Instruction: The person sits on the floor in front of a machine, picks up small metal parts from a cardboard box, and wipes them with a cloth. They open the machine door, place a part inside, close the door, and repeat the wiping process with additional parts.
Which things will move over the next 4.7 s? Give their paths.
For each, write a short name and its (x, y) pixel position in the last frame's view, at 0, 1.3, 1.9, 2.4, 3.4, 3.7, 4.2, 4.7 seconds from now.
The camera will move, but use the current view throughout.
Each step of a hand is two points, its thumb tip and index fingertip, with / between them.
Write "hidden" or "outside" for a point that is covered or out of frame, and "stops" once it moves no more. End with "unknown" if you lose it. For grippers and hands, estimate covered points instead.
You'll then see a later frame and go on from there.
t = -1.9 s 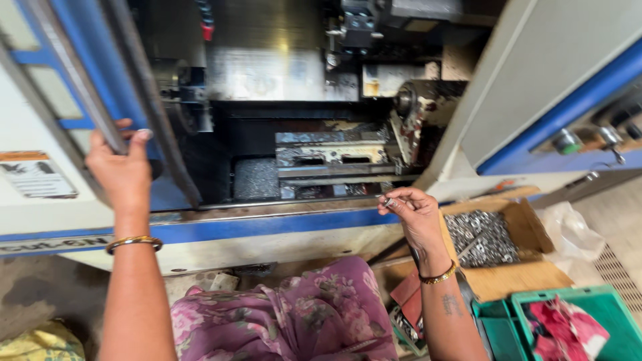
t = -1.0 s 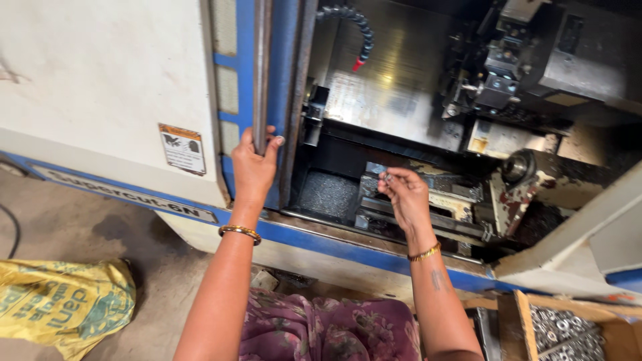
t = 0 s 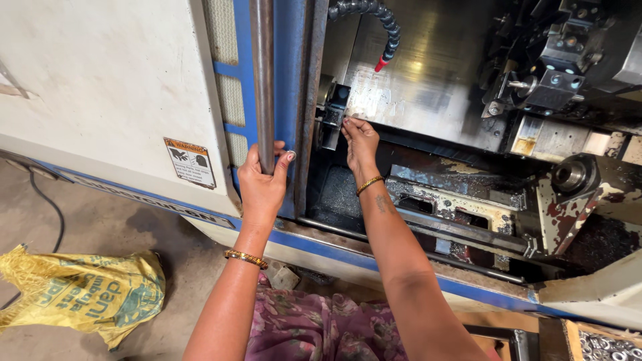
right hand: (347, 120)/(348, 119) (332, 136)/(343, 116) (331, 138)/(344, 115) (332, 139)/(343, 115) (332, 139)/(344, 115) (333, 139)/(345, 115) (342, 164)/(346, 136) (505, 227)/(496, 229)

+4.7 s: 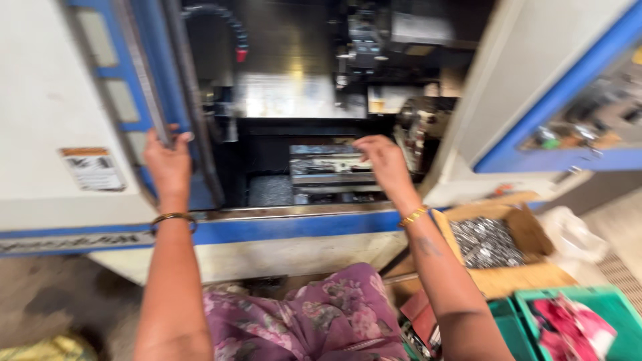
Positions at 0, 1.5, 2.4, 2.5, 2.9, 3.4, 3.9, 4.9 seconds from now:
blue sliding machine door: (140, 100) (222, 106) (297, 93) (297, 94) (298, 95) (296, 95) (296, 92) (302, 94)
left hand: (186, 137)/(171, 131) (340, 140)/(332, 128) (406, 142)/(398, 130) (404, 141)/(397, 130) (401, 140)/(393, 129) (400, 139)/(392, 128) (406, 139)/(397, 126) (419, 142)/(413, 127)
right hand: (363, 147)/(360, 152) (387, 152)/(386, 142) (495, 152)/(499, 143) (565, 160)/(569, 154) (618, 165)/(619, 159) (615, 167)/(611, 163) (562, 160)/(560, 158) (428, 149)/(430, 142)

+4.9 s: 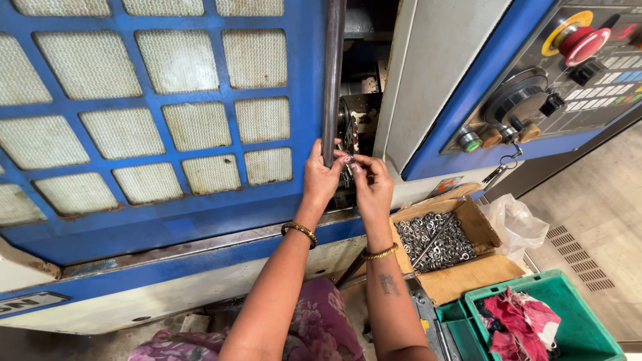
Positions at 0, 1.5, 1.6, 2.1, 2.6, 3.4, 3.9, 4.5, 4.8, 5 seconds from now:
blue sliding machine door: (181, 128) (201, 128) (202, 127) (172, 163) stops
small metal ring: (348, 159) (391, 201) (394, 206) (416, 254) (392, 322) (387, 353) (395, 355) (387, 344) (352, 328) hidden
pink and white cloth: (520, 325) (520, 325) (520, 325) (520, 325) (520, 325) (520, 325) (509, 321) (604, 329) (402, 319) (370, 332)
left hand: (348, 157)/(338, 141) (383, 148)/(364, 136) (384, 149)/(365, 137) (384, 224)/(374, 194) (385, 333)/(386, 320) outside/(380, 353) outside/(388, 353) (383, 351)/(379, 342) (351, 337)/(349, 329) (343, 340)/(341, 332)
right hand: (355, 166)/(357, 157) (394, 203)/(396, 201) (396, 212)/(399, 209) (417, 261)/(420, 256) (396, 320)/(398, 315) (475, 328)/(483, 317) (518, 325)/(543, 330) (606, 346)/(609, 319) (441, 330)/(428, 295) (398, 322)/(377, 290)

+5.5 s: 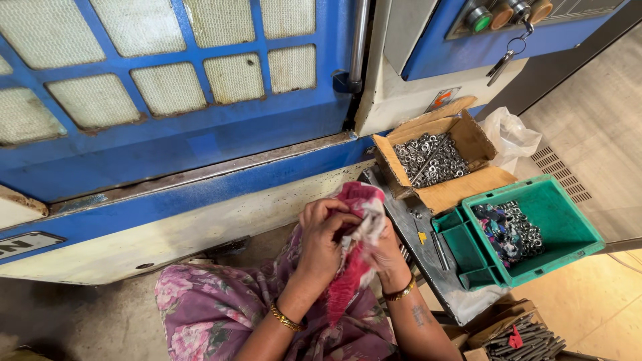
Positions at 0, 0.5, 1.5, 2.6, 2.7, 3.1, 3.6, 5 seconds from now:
pink and white cloth: (356, 246) (343, 246) (333, 250) (333, 218) (328, 221) (313, 225) (327, 224) (309, 226)
left hand: (362, 232)/(355, 221) (348, 234)/(339, 226) (327, 225)/(331, 219) (329, 220)/(321, 211) (322, 220)/(313, 209) (308, 226)/(301, 211) (294, 217)/(292, 213) (294, 215)/(292, 200)
right hand: (359, 230)/(359, 204) (352, 223)/(348, 212) (346, 224)/(338, 215) (338, 206)/(339, 206) (332, 207)/(333, 204) (325, 211)/(324, 210) (343, 200)/(336, 179) (324, 198)/(319, 182)

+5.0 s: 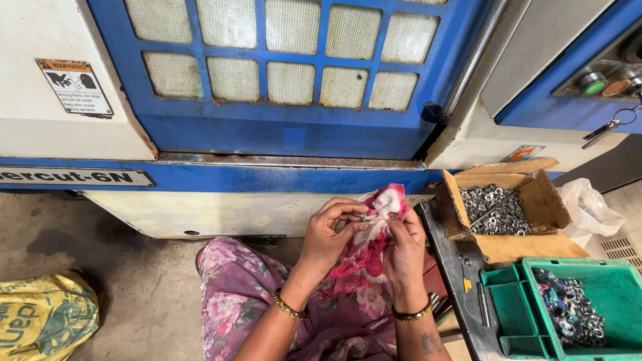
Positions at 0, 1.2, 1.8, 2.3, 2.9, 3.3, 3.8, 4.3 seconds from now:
pink and white cloth: (369, 239) (356, 269) (354, 269) (358, 277) (359, 279) (359, 279) (360, 277) (356, 270)
right hand: (392, 216)/(391, 200) (362, 229)/(364, 220) (360, 228)/(361, 219) (370, 225)/(369, 220) (372, 226)/(369, 222) (370, 228)/(369, 222) (380, 221)/(375, 218) (374, 227)/(381, 210)

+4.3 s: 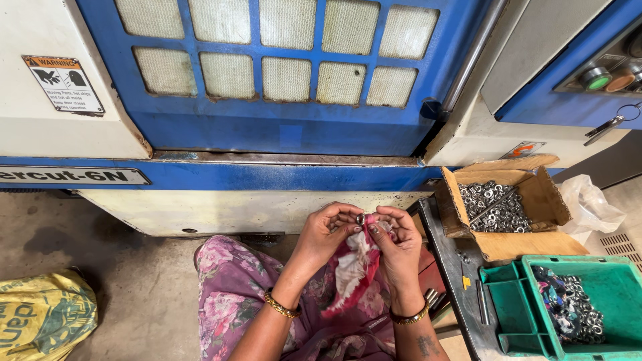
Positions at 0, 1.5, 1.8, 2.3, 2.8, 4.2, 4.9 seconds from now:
small metal ring: (362, 219) hidden hidden hidden (367, 233) (369, 225) (468, 226)
pink and white cloth: (354, 269) (355, 277) (356, 283) (353, 284) (353, 279) (355, 276) (413, 268)
left hand: (357, 226)/(362, 214) (354, 242)/(353, 234) (356, 246)/(353, 239) (360, 244)/(358, 238) (364, 241)/(365, 230) (364, 236)/(369, 221) (398, 259)/(402, 246)
right hand: (373, 226)/(379, 209) (365, 239)/(357, 226) (363, 246)/(357, 237) (365, 243)/(359, 235) (371, 234)/(375, 231) (373, 238)/(374, 220) (466, 233)/(474, 230)

